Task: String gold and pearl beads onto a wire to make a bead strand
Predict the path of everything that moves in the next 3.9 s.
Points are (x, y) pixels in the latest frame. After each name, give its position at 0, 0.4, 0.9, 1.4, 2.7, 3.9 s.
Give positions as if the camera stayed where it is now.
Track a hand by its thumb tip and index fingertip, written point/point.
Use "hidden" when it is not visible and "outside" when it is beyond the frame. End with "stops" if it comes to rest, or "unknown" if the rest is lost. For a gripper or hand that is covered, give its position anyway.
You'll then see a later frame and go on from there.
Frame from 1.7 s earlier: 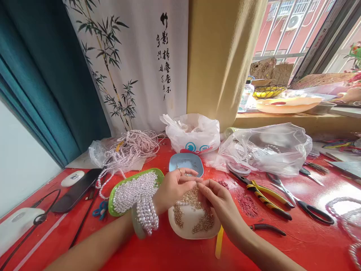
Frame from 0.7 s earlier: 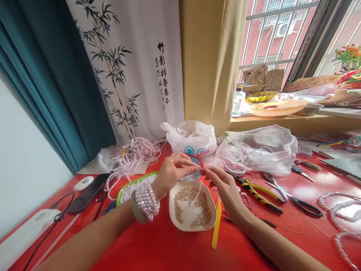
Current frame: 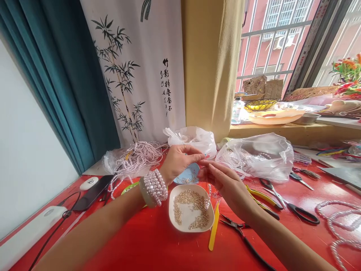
pearl and gold bead strand on wire: (209, 196) (222, 213) (215, 209) (221, 203) (221, 199) hidden
left hand: (206, 156)/(202, 156) (202, 166)/(198, 168) (194, 175)/(193, 178) (155, 178)/(158, 179) (184, 189)/(183, 190) (196, 177)/(194, 174)
right hand: (210, 165)/(198, 164) (202, 171)/(197, 169) (199, 180)/(197, 180) (203, 174)/(206, 178) (210, 166)/(208, 171) (203, 179)/(203, 182)

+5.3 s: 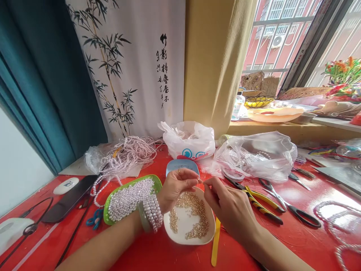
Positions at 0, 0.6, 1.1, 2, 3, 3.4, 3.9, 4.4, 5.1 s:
pearl and gold bead strand on wire: hidden (217, 230) (219, 218) (201, 221) (210, 232) (208, 205) (206, 202) (199, 205) (164, 201)
left hand: (200, 183)/(197, 178) (200, 183)/(196, 183) (207, 192)/(208, 191) (205, 213)/(208, 213) (207, 189)/(207, 191) (206, 185)/(201, 187) (205, 186)/(201, 189) (208, 187)/(204, 190) (180, 158)/(178, 163)
right hand: (208, 187)/(206, 191) (199, 183)/(201, 193) (204, 180)/(207, 189) (230, 162)/(239, 173) (211, 173)/(206, 178) (210, 177)/(209, 188) (207, 180)/(207, 188) (206, 184)/(204, 189) (215, 185)/(213, 188)

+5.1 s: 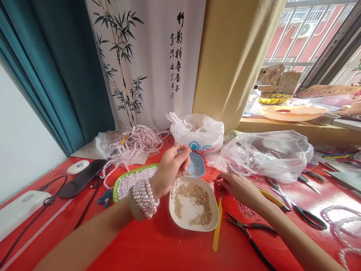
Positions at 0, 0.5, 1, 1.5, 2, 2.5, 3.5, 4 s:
pearl and gold bead strand on wire: (174, 188) (199, 202) (199, 206) (198, 212) (205, 211) (203, 212) (200, 212) (200, 212)
left hand: (191, 149)/(189, 153) (199, 170)/(197, 174) (202, 181)/(198, 184) (204, 206)/(203, 195) (198, 208)/(200, 208) (200, 212)/(203, 212) (187, 205)/(195, 205) (145, 177)/(146, 177)
right hand: (221, 179)/(219, 182) (211, 176)/(200, 180) (204, 191)/(202, 200) (200, 199)/(201, 208) (195, 168)/(193, 172) (191, 169)/(190, 172) (190, 164)/(187, 168) (187, 171)/(187, 174)

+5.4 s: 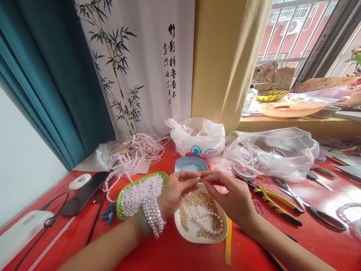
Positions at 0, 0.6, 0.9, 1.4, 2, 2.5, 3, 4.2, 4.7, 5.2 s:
pearl and gold bead strand on wire: (208, 223) (208, 223) (208, 223) (208, 223) (208, 223) (208, 223) (208, 223) (208, 227) (191, 198) (175, 198)
single pearl bead: (200, 178) (200, 182) (201, 185) (202, 188) (203, 189) (205, 192) (202, 190) hidden hidden hidden
left hand: (199, 180)/(197, 176) (200, 183)/(197, 180) (201, 185)/(200, 182) (205, 189)/(201, 185) (205, 191)/(202, 188) (206, 194)/(206, 194) (203, 189)/(205, 188) (195, 212)/(197, 218) (200, 185)/(198, 181) (197, 178)/(194, 176)
right hand: (208, 182)/(205, 183) (204, 186)/(203, 189) (205, 188)/(205, 193) (206, 187)/(209, 193) (206, 188)/(209, 194) (203, 195)/(213, 194) (201, 192)/(203, 192) (206, 188)/(205, 192) (210, 179)/(211, 180) (202, 187)/(204, 187)

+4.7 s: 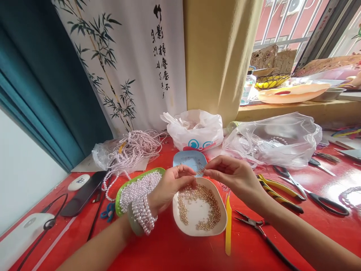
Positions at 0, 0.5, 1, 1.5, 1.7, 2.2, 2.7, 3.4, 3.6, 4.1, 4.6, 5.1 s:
pearl and gold bead strand on wire: (187, 192) (170, 194) (169, 197) (167, 201) (166, 202) (166, 204) (165, 205) hidden hidden hidden (195, 180) (197, 182)
left hand: (196, 178)/(194, 175) (192, 172)/(190, 170) (193, 172)/(193, 169) (193, 173)/(193, 170) (193, 174)/(194, 170) (193, 174)/(196, 171) (193, 174)/(195, 169) (192, 174)/(196, 170) (193, 174)/(198, 171) (195, 175)/(198, 173) (195, 176)/(203, 171) (195, 178)/(206, 172)
right hand: (205, 172)/(207, 173) (197, 181)/(199, 181) (197, 181)/(200, 182) (198, 179)/(200, 179) (198, 179)/(199, 178) (199, 179)/(200, 178) (198, 179)/(199, 176) (197, 180)/(199, 178) (198, 181)/(199, 179) (198, 181)/(201, 178) (197, 180)/(199, 173) (199, 179)/(199, 172)

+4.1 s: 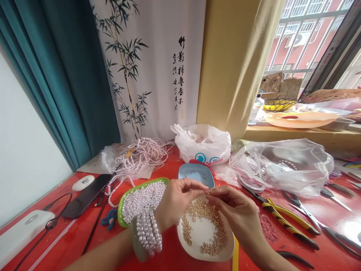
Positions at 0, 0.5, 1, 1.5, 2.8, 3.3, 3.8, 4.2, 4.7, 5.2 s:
pearl and gold bead strand on wire: hidden (207, 196) (209, 199) hidden hidden hidden hidden hidden hidden (202, 188)
black-handled needle-nose pliers: (281, 257) (281, 257) (281, 257) (281, 257) (295, 235) (232, 211) (224, 207) (226, 208) (226, 207) (232, 202)
left hand: (205, 191)/(207, 189) (205, 193)/(212, 188) (206, 194)/(216, 190) (214, 205)/(221, 206) (214, 209)/(218, 203) (204, 194)/(209, 189) unknown
right hand: (208, 198)/(210, 195) (209, 197)/(210, 190) (210, 196)/(209, 188) (213, 200)/(210, 196) (293, 242)/(275, 227) (229, 225)/(210, 199) (223, 217)/(208, 199) (218, 213)/(212, 213) (220, 212)/(214, 203) (223, 211)/(214, 201)

